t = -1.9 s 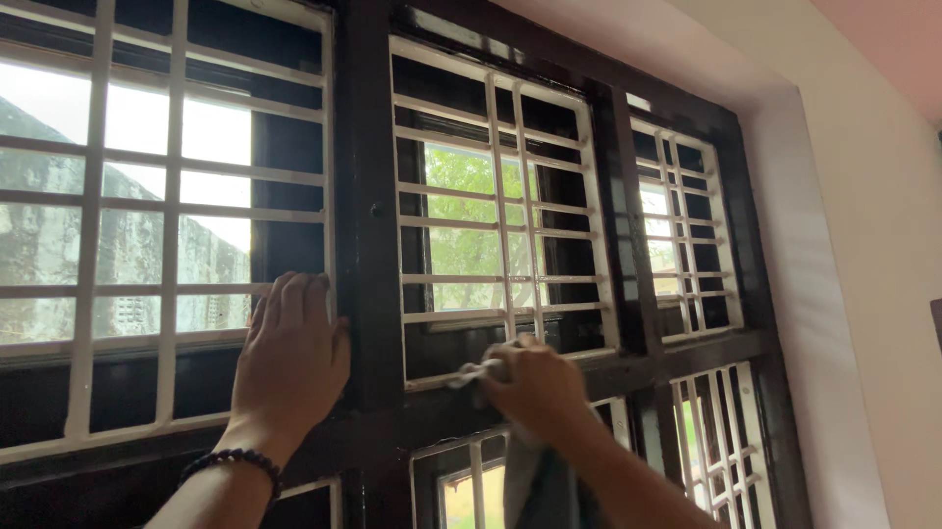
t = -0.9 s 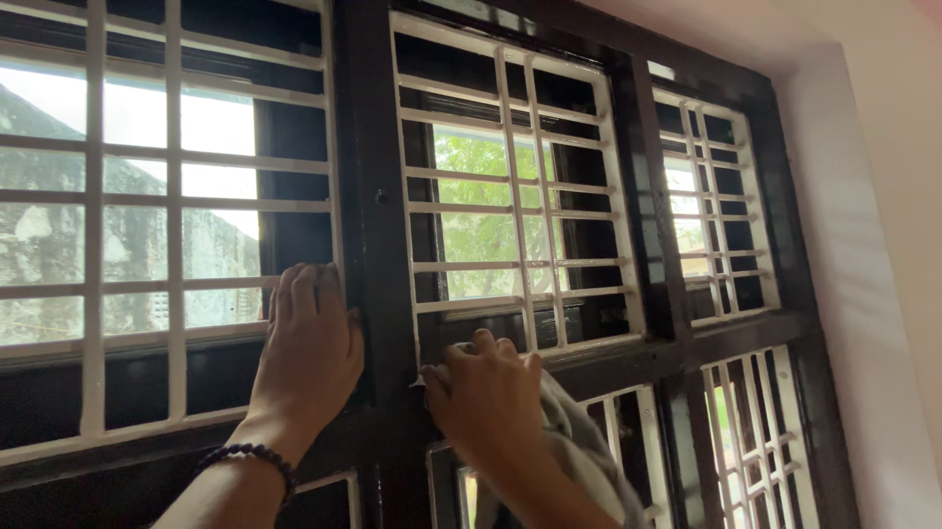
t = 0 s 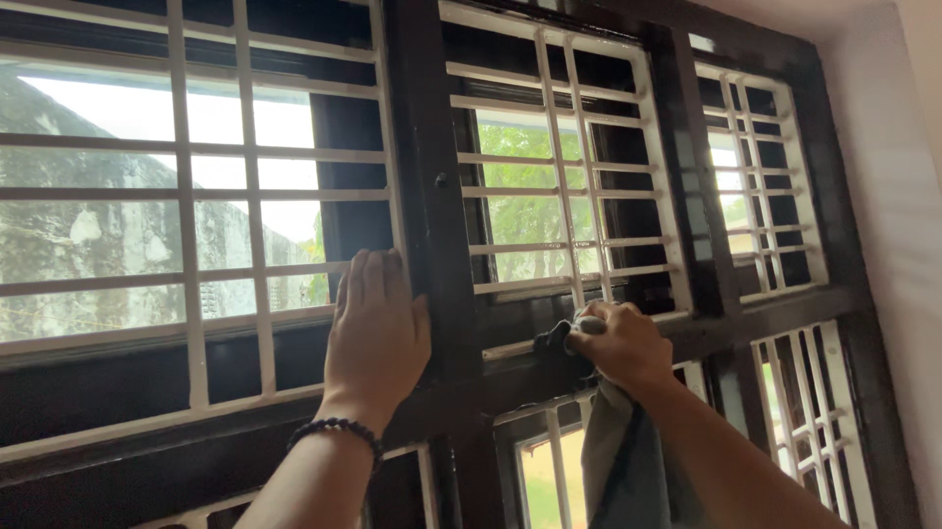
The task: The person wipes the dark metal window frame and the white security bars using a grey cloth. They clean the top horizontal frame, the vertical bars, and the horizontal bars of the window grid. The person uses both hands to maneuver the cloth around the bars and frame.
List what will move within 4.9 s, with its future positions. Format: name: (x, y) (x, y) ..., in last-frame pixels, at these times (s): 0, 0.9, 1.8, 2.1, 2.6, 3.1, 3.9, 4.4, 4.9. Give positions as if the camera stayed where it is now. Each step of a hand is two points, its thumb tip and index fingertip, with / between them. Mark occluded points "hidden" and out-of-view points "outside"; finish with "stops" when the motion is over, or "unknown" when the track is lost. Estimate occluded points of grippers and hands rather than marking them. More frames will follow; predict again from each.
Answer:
grey cloth: (621, 441) (591, 441) (703, 400) (644, 386) (630, 402) (696, 392) (584, 360) (687, 363) (606, 352)
left hand: (420, 299)/(389, 253) (494, 256)/(415, 231) (487, 285)/(451, 242) (492, 285)/(450, 243) (489, 288)/(448, 245) (490, 297)/(448, 249) stops
right hand: (568, 341)/(584, 321) (514, 363)/(510, 337) (649, 320)/(657, 319) (525, 350)/(538, 343) (584, 339)/(587, 333) (660, 323)/(686, 327) (570, 348)/(582, 343) (669, 327)/(687, 322) (586, 340)/(606, 333)

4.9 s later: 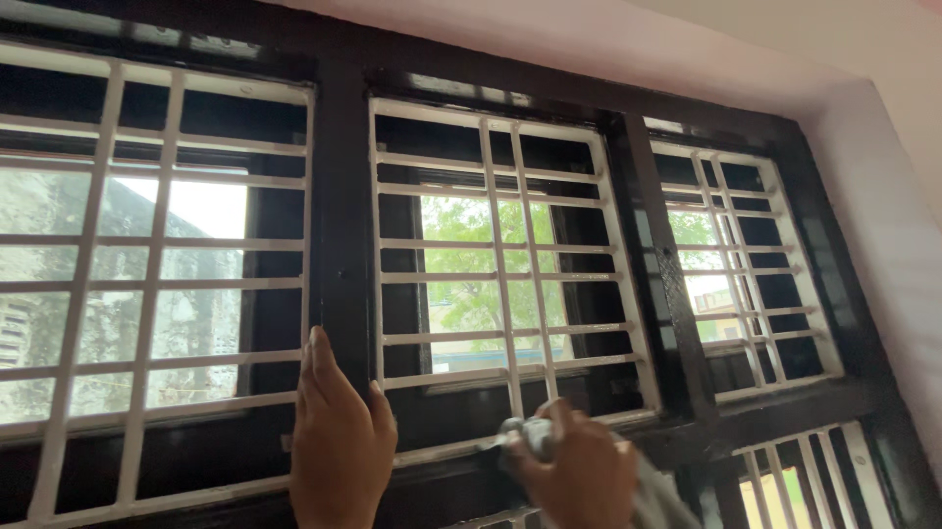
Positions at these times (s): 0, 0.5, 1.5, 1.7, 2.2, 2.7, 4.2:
grey cloth: (542, 448) (533, 493) (487, 382) (428, 418) (439, 405) (523, 418) (553, 432)
left hand: (369, 382)/(310, 331) (363, 390)/(301, 332) (353, 384)/(291, 326) (340, 373)/(291, 323) (347, 379)/(294, 328) (351, 383)/(297, 333) (340, 375)/(285, 340)
right hand: (515, 433)/(545, 423) (398, 460)/(415, 423) (478, 231)/(507, 224) (378, 300)/(395, 280) (438, 415)/(447, 353) (371, 404)/(376, 358) (545, 376)/(554, 332)

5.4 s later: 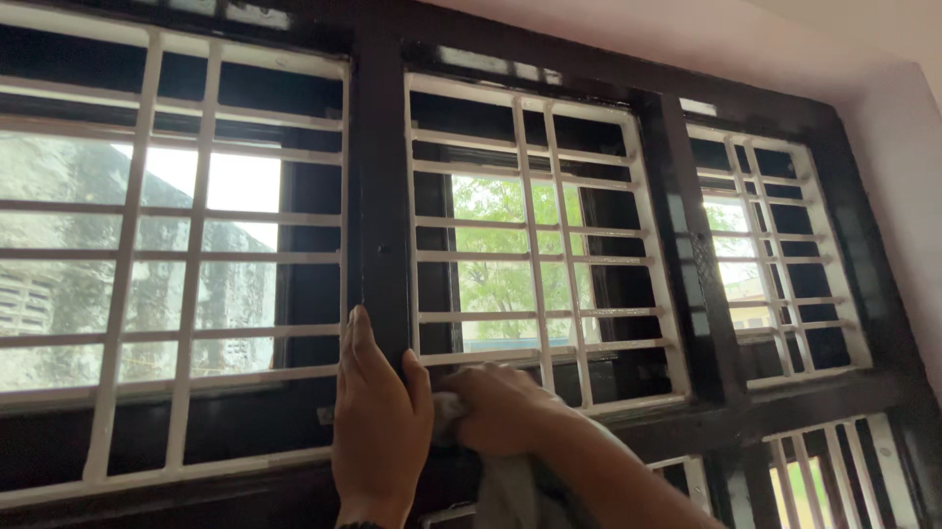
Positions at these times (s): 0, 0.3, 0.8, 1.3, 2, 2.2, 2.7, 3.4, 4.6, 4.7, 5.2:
grey cloth: (508, 478) (524, 474) (637, 453) (631, 416) (630, 430) (632, 431) (648, 441) (657, 429) (695, 416) (667, 403) (667, 415)
left hand: (405, 353)/(352, 314) (410, 354)/(353, 312) (409, 356)/(358, 317) (406, 360)/(368, 320) (521, 355)/(484, 307) (521, 352)/(490, 298) (514, 356)/(493, 297) (517, 358)/(494, 302) (502, 356)/(482, 300) stops
right hand: (466, 425)/(438, 393) (479, 422)/(451, 401) (598, 393)/(578, 385) (601, 351)/(596, 316) (591, 356)/(601, 330) (590, 357)/(600, 321) (635, 352)/(641, 333) (641, 392)/(704, 373) (710, 283)/(690, 303) (638, 296)/(640, 276) (575, 365)/(592, 330)

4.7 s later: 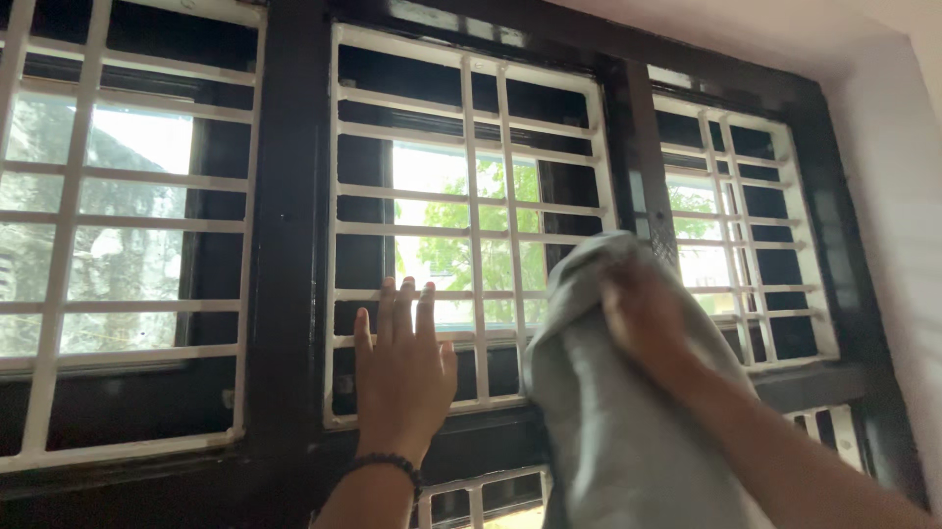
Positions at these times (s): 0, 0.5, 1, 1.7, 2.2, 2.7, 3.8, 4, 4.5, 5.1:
grey cloth: (626, 397) (621, 411) (650, 409) (645, 411) (624, 405) (653, 372) (619, 395) (605, 397) (650, 391) (639, 422)
left hand: (447, 343)/(430, 282) (447, 345)/(431, 283) (446, 343)/(432, 282) (438, 343)/(426, 281) (439, 338)/(424, 280) (433, 347)/(418, 285) (434, 340)/(418, 280) (431, 341)/(415, 281) stops
right hand: (602, 285)/(604, 264) (528, 356)/(550, 319) (582, 348)/(595, 323) (556, 341)/(568, 310) (540, 342)/(546, 300) (566, 342)/(579, 311) (535, 336)/(540, 301) (520, 343)/(526, 297) (569, 340)/(582, 313) (553, 374)/(553, 369)

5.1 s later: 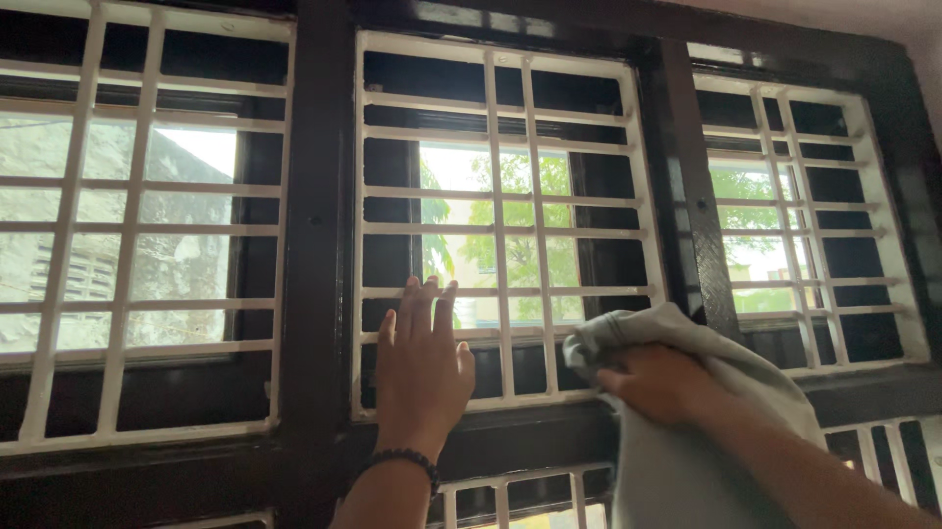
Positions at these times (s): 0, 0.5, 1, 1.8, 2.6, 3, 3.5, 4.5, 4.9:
grey cloth: (692, 426) (675, 431) (690, 420) (683, 399) (699, 371) (638, 327) (648, 350) (636, 366) (653, 372)
left hand: (463, 346)/(452, 282) (464, 343)/(447, 284) (462, 339)/(448, 280) (467, 333)/(445, 286) (472, 337)/(452, 286) (469, 340)/(448, 283) (463, 337)/(446, 286) (483, 372)/(473, 376) (470, 372)/(470, 372)
right hand: (596, 374)/(596, 368) (572, 380)/(569, 366) (599, 371)/(604, 365) (576, 351)/(592, 379) (615, 373)/(622, 373) (560, 271)/(552, 256) (608, 377)/(602, 338) (548, 386)/(554, 369) (575, 372)/(569, 374)

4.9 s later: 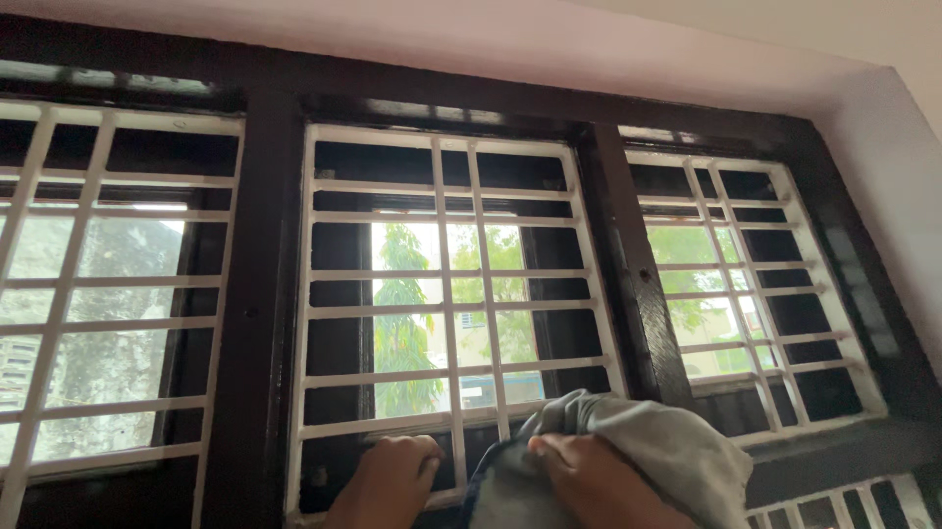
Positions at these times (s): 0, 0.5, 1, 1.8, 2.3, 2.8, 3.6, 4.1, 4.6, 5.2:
grey cloth: (626, 448) (624, 460) (599, 490) (598, 474) (568, 502) (553, 498) (569, 521) (574, 519) (587, 518) (558, 514)
left hand: (436, 460)/(437, 460) (465, 470)/(468, 464) (468, 452)/(474, 455) (447, 458)/(441, 468) (424, 458)/(428, 459) (416, 484)/(443, 473) (438, 467)/(448, 464) (422, 466)/(448, 462) (433, 479)/(445, 466) (409, 475)/(427, 463)
right hand: (546, 453)/(542, 454) (532, 473)/(495, 456) (528, 463)/(482, 457) (552, 522)/(590, 438) (565, 449)/(541, 433) (525, 503)/(533, 428) (568, 468)/(534, 439) (574, 463)/(542, 437) (585, 456)/(557, 431) (564, 460)/(530, 435)

